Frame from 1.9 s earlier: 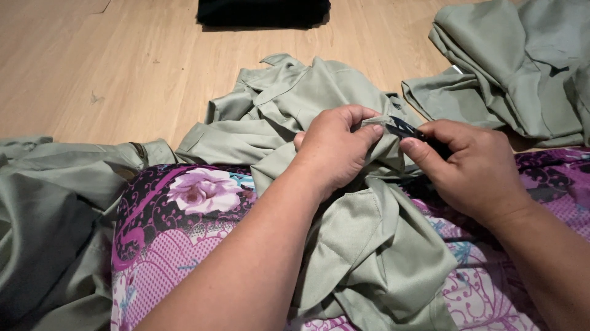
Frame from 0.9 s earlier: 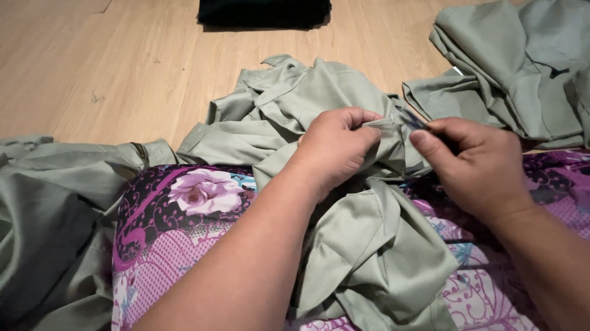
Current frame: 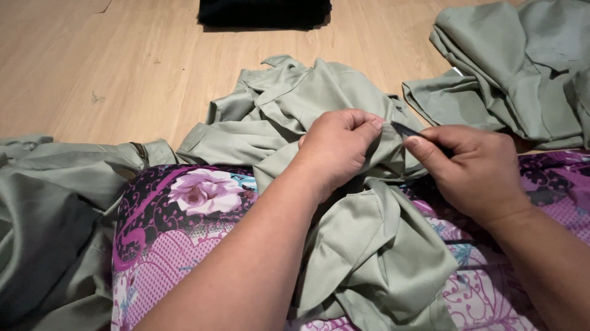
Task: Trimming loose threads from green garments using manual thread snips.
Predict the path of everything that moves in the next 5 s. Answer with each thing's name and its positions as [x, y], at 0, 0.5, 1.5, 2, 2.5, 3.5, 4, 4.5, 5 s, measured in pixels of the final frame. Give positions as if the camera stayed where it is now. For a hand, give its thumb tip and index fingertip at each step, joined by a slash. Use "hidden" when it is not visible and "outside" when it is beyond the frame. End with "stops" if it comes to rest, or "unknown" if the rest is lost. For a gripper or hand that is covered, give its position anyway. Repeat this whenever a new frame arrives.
black thread snips: [419, 137] [415, 136] [417, 139] [413, 141] [423, 136] [434, 122] [475, 115] [448, 129] [446, 123]
green button-up shirt: [343, 186] [342, 184] [345, 183] [345, 184] [348, 184] [348, 180] [348, 176] [353, 177] [360, 194]
left hand: [380, 122]/[388, 128] [375, 121]/[366, 140] [378, 121]/[378, 140] [379, 122]/[380, 138] [385, 122]/[380, 143] [362, 145]/[322, 147] [351, 136]/[315, 131] [353, 136]/[307, 105] [396, 124]/[397, 136]
right hand: [412, 141]/[415, 137] [402, 149]/[420, 132] [407, 149]/[421, 133] [406, 150]/[420, 136] [394, 140]/[395, 143] [414, 126]/[421, 153] [436, 117]/[432, 114] [423, 126]/[418, 133] [416, 130]/[410, 129]

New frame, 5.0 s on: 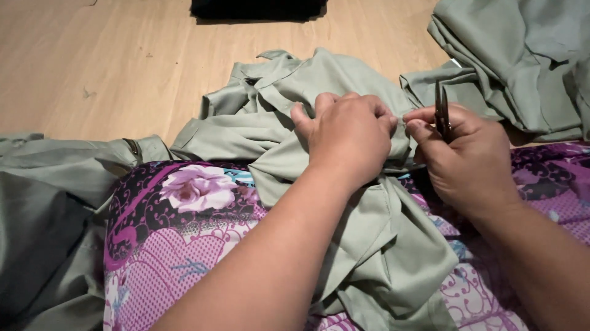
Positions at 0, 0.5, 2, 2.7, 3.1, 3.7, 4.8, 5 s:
black thread snips: [442, 115] [449, 115] [429, 134] [427, 134] [428, 133] [428, 134] [495, 97] [483, 109]
green button-up shirt: [355, 188] [354, 189] [349, 184] [349, 185] [348, 184] [348, 183] [355, 190] [335, 174]
left hand: [391, 117]/[392, 130] [393, 116]/[393, 132] [380, 112]/[386, 132] [381, 114]/[385, 131] [381, 114]/[384, 133] [382, 113]/[385, 132] [381, 128]/[366, 119] [281, 99]/[282, 112]
right hand: [412, 123]/[406, 122] [415, 119]/[414, 128] [422, 139]/[424, 131] [419, 139]/[422, 136] [420, 138]/[422, 133] [418, 137]/[425, 130] [464, 95]/[478, 125] [453, 119]/[461, 126]

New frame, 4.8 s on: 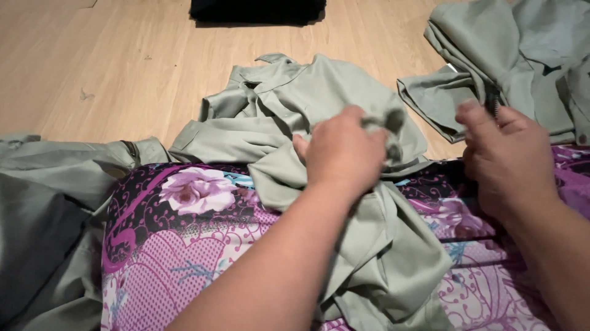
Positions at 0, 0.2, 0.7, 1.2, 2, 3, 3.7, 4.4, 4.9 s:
black thread snips: [492, 103] [481, 115] [444, 130] [455, 117] [363, 194] [444, 132] [381, 211] [405, 122] [484, 100]
green button-up shirt: [355, 193] [336, 177] [334, 178] [349, 179] [330, 176] [342, 171] [339, 171] [330, 117] [343, 107]
left hand: [381, 132]/[367, 123] [283, 103]/[283, 116] [309, 136]/[294, 113] [331, 165]/[356, 153] [341, 123]/[307, 122] [315, 181]/[324, 140] [326, 163]/[320, 117] [236, 134]/[201, 107] [217, 105]/[232, 120]
right hand: [462, 101]/[476, 130] [452, 123]/[460, 131] [424, 140]/[424, 144] [431, 120]/[429, 132] [343, 202]/[356, 197] [410, 138]/[420, 135] [348, 251]/[348, 164] [394, 132]/[403, 115] [468, 118]/[474, 100]

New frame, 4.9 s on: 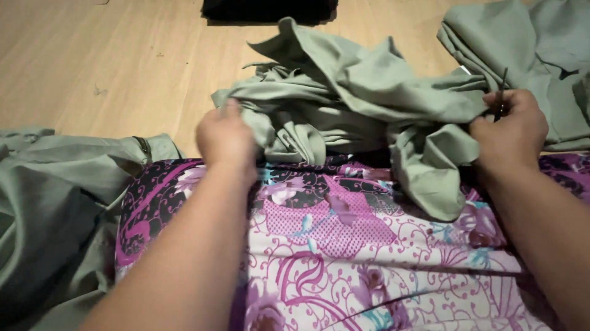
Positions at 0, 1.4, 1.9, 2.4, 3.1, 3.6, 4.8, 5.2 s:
black thread snips: [499, 101] [397, 120] [453, 103] [441, 123] [440, 147] [437, 146] [479, 120] [479, 104]
green button-up shirt: [355, 106] [343, 108] [333, 103] [332, 106] [330, 104] [330, 105] [333, 102] [338, 106]
left hand: [230, 102]/[244, 117] [316, 129]/[348, 70] [407, 138]/[406, 146] [411, 146]/[418, 139] [410, 117]/[413, 121] [413, 121]/[419, 124] [350, 118]/[351, 114] [312, 113]/[320, 114]
right hand: [482, 119]/[488, 101] [385, 128]/[382, 126] [417, 114]/[421, 113] [413, 138]/[420, 129] [442, 163]/[452, 137] [440, 159]/[445, 140] [436, 134]/[449, 121] [449, 122]/[451, 119]

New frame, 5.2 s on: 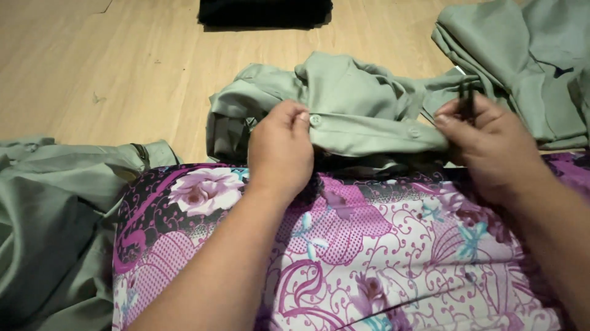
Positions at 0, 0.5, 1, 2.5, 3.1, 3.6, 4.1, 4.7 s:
black thread snips: [466, 106] [459, 122] [436, 137] [479, 112] [484, 112] [464, 125] [496, 104] [480, 103]
green button-up shirt: [327, 110] [323, 112] [321, 114] [337, 113] [314, 112] [310, 112] [328, 112] [316, 116]
left hand: [301, 117]/[310, 119] [296, 127]/[303, 124] [233, 115]/[240, 112] [317, 108]/[306, 92] [380, 84]/[384, 91] [383, 91]/[385, 99] [316, 107]/[323, 122] [264, 111]/[276, 112]
right hand: [438, 124]/[440, 121] [422, 138]/[430, 132] [414, 160]/[417, 128] [449, 123]/[458, 120] [454, 122]/[461, 120] [429, 147]/[432, 124] [461, 109]/[466, 104] [459, 102]/[449, 117]

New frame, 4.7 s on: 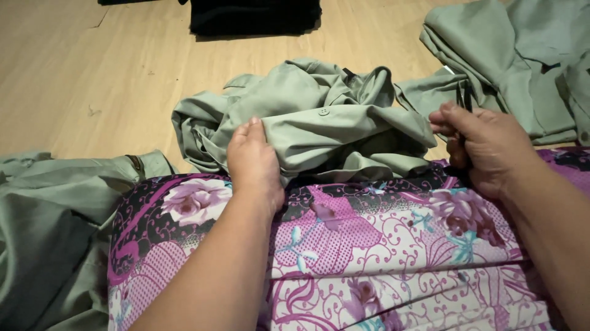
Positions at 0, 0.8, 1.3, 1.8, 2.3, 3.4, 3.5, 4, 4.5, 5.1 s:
black thread snips: [464, 103] [453, 112] [469, 114] [459, 112] [454, 117] [475, 109] [479, 107] [454, 113] [433, 129] [465, 104]
green button-up shirt: [304, 121] [309, 120] [305, 124] [300, 124] [296, 123] [298, 124] [299, 125] [296, 120] [315, 115] [310, 123]
left hand: [253, 119]/[265, 119] [298, 154]/[284, 164] [425, 124]/[424, 98] [396, 114]/[397, 120] [341, 88]/[348, 98] [404, 107]/[401, 118] [387, 97]/[386, 114] [345, 98]/[354, 113] [311, 101]/[317, 110] [234, 117]/[246, 124]
right hand: [443, 103]/[434, 118] [420, 126]/[419, 112] [435, 134]/[436, 105] [428, 136]/[422, 110] [423, 133]/[422, 118] [431, 124]/[428, 110] [430, 127]/[434, 100] [425, 122]/[421, 121] [404, 153]/[405, 135] [436, 112]/[432, 112]

